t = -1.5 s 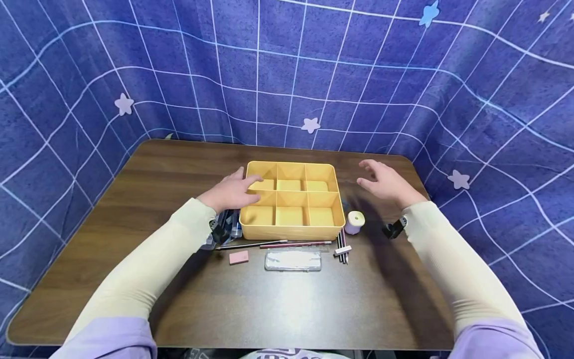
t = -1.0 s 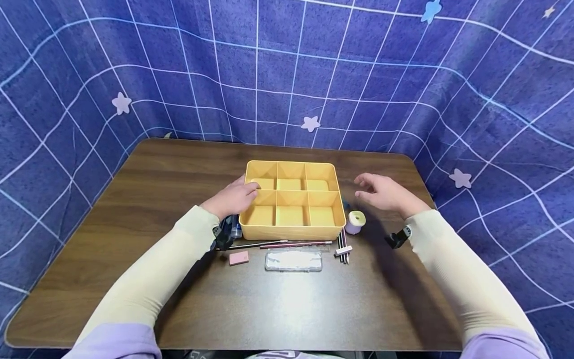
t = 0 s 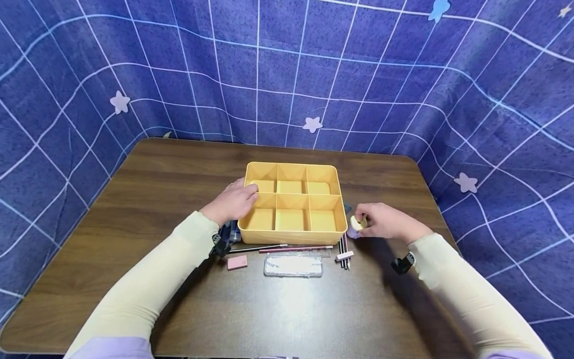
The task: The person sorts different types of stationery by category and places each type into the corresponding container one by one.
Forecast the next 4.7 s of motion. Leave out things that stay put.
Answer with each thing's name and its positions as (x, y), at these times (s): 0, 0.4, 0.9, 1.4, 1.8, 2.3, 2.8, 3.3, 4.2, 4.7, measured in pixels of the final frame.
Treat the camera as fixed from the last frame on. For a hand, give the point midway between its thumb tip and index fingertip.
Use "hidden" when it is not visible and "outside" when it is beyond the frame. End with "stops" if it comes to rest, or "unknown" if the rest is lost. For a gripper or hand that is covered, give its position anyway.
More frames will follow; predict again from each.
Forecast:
lilac and cream pencil sharpener: (356, 226) (360, 217) (362, 189) (352, 174) (341, 172) (333, 186) (325, 203) (324, 211) (320, 215) (319, 216)
right hand: (354, 228) (358, 216) (358, 188) (346, 170) (332, 169) (325, 183) (318, 202) (315, 212) (311, 216) (310, 218)

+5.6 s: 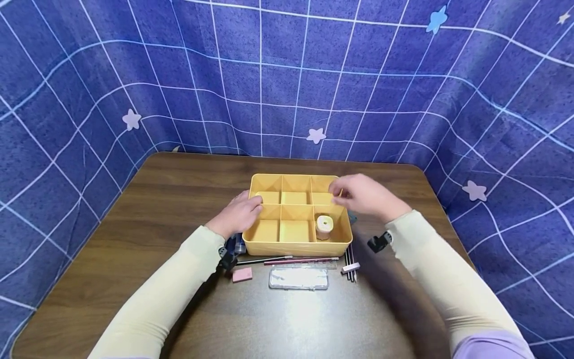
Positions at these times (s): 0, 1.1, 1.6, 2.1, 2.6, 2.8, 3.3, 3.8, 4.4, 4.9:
white eraser in lilac sleeve: (351, 267) (351, 267) (351, 267) (350, 269) (350, 266) (347, 259) (337, 224) (315, 200) (302, 193) (301, 200)
right hand: (325, 198) (354, 237) (347, 262) (346, 268) (346, 266) (344, 259) (333, 224) (311, 201) (299, 193) (296, 196)

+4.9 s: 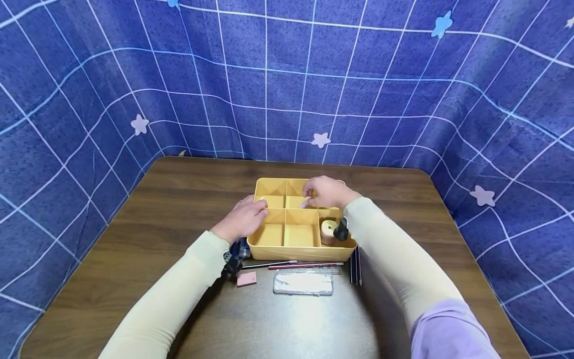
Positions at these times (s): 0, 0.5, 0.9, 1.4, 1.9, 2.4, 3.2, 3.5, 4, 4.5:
clear teal set square: (360, 221) (360, 221) (360, 221) (360, 221) (360, 220) (358, 220) (362, 212) (370, 193) (332, 191) (301, 220)
right hand: (301, 199) (308, 185) (338, 171) (355, 200) (349, 222) (350, 222) (356, 212) (360, 193) (321, 191) (290, 219)

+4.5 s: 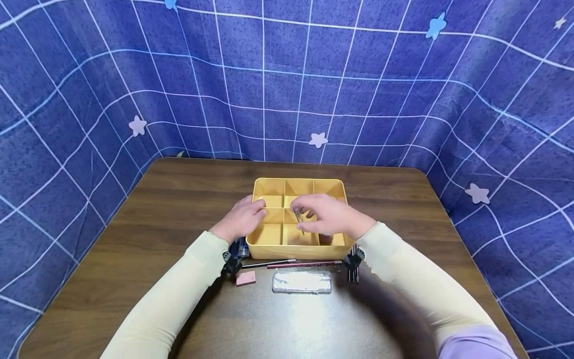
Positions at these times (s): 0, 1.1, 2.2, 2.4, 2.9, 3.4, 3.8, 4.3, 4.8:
clear teal set square: (299, 218) (296, 234) stops
red pencil: (358, 251) (358, 251) (358, 251) (358, 251) (358, 251) (358, 251) (358, 251) (360, 251) (370, 235)
right hand: (289, 218) (290, 230) (301, 232) (304, 226) (326, 196) (352, 199) (356, 222) (356, 243) (360, 227)

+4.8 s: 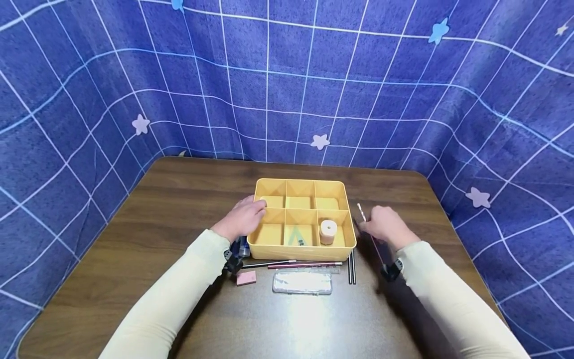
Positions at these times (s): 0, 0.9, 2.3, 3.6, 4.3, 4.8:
red pencil: (372, 236) (330, 192) (266, 231) (269, 224) (283, 217) (283, 217)
right hand: (361, 228) (320, 190) (268, 226) (269, 216) (332, 176) (370, 206)

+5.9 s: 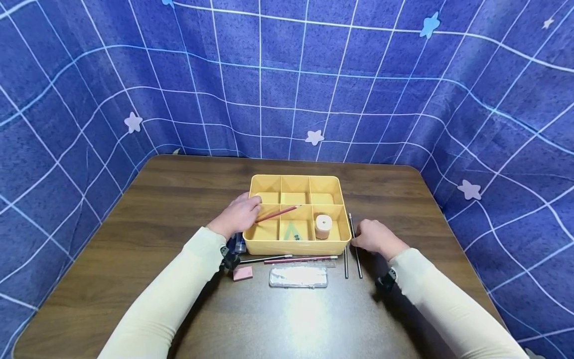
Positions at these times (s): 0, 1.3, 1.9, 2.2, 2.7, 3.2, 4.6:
dark blue pencil: (355, 245) (362, 179) (312, 204) (300, 219) (273, 235) (259, 232) (272, 236)
right hand: (350, 244) (359, 184) (316, 210) (304, 222) (279, 233) (266, 227) (273, 224)

